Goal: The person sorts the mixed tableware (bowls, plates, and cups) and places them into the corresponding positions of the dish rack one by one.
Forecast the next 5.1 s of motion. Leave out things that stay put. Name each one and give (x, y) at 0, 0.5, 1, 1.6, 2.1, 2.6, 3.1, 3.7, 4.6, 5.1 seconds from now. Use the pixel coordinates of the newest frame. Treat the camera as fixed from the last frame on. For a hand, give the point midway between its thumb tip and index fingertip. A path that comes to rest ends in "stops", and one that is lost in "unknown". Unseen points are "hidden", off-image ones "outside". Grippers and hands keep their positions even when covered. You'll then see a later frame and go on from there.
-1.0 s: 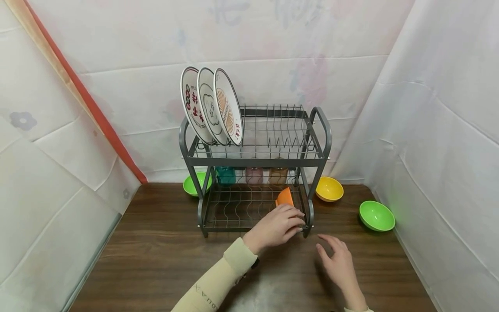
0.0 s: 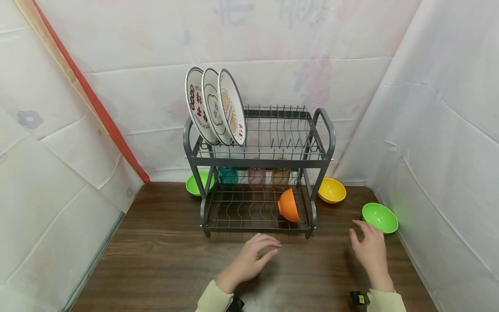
green bowl: (380, 218) (380, 218) (380, 217) (372, 225) (353, 235) (323, 249) (284, 266) (275, 261) (270, 223) (272, 209)
left hand: (273, 250) (241, 242) (222, 242) (218, 240) (231, 242) (255, 243) (271, 257) (268, 262) (267, 235) (267, 220)
right hand: (348, 227) (366, 231) (370, 230) (360, 236) (339, 246) (316, 260) (284, 277) (277, 267) (298, 248) (311, 249)

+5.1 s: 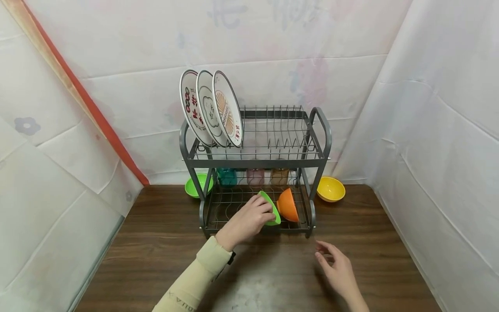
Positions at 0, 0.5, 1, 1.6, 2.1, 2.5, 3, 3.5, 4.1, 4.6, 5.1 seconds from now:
green bowl: (270, 209) (274, 208) (276, 204) (274, 202) (275, 200) (276, 200) (274, 198) (275, 205) stops
left hand: (265, 220) (273, 219) (276, 216) (277, 217) (278, 217) (279, 219) (284, 225) (287, 240) (274, 259) (257, 260) (239, 255)
right hand: (310, 249) (306, 252) (290, 258) (282, 261) (282, 262) (282, 263) (283, 261) (294, 250) (317, 227) (328, 213) (325, 209)

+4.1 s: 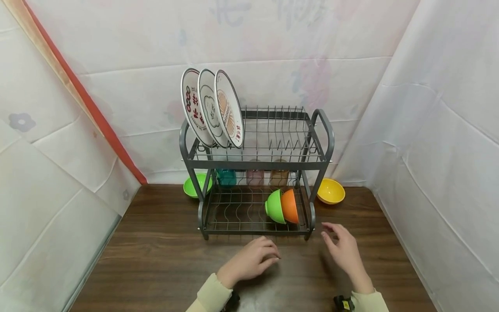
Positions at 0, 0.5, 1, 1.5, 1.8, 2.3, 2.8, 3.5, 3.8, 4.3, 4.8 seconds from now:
yellow bowl: (331, 192) (331, 192) (331, 192) (332, 194) (333, 202) (339, 215) (342, 228) (332, 244) (320, 248) (304, 256) (282, 262)
left hand: (273, 261) (256, 262) (238, 256) (233, 255) (232, 256) (223, 253) (211, 249) (219, 245) (230, 246) (249, 251) (263, 260)
right hand: (317, 230) (328, 215) (324, 211) (323, 210) (323, 216) (323, 227) (326, 240) (316, 258) (304, 264) (291, 272) (275, 280)

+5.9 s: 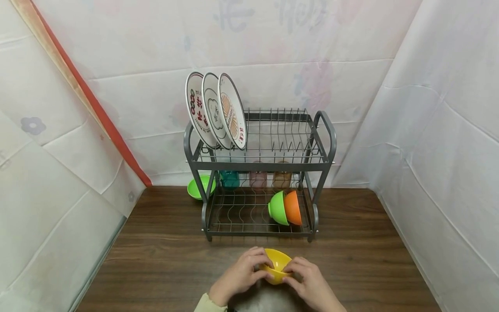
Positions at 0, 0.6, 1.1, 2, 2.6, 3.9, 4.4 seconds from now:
yellow bowl: (276, 265) (270, 256) (266, 238) (257, 206) (262, 207) (270, 207) (268, 201)
left hand: (267, 276) (261, 264) (257, 245) (249, 218) (256, 217) (268, 220) (271, 225)
right hand: (275, 280) (283, 269) (297, 261) (309, 257) (286, 267) (280, 271) (286, 268)

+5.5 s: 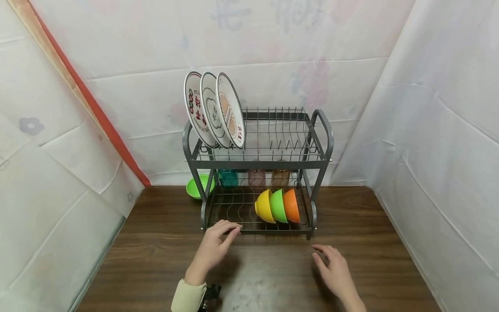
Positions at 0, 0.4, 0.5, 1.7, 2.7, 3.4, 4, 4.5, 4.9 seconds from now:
green bowl: (200, 186) (200, 186) (200, 186) (199, 186) (188, 204) (178, 225) (172, 245) (192, 257) (226, 263)
left hand: (233, 230) (194, 220) (185, 216) (193, 201) (190, 215) (184, 236) (180, 259) (196, 277) (226, 284)
right hand: (308, 252) (313, 250) (315, 250) (332, 250) (320, 253) (296, 259) (295, 259) (287, 259) (273, 265)

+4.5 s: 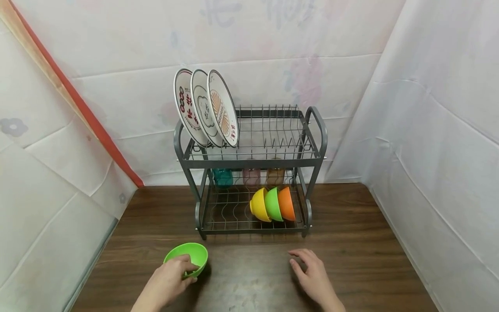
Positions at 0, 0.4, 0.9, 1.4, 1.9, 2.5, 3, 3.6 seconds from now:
green bowl: (186, 259) (221, 264) (251, 265) (261, 255) (264, 250) (253, 241) (246, 225) (246, 209)
left hand: (190, 279) (221, 286) (246, 287) (253, 280) (257, 267) (246, 241) (214, 233) (212, 238)
right hand: (283, 258) (269, 265) (256, 274) (257, 280) (261, 270) (258, 260) (249, 241) (244, 218)

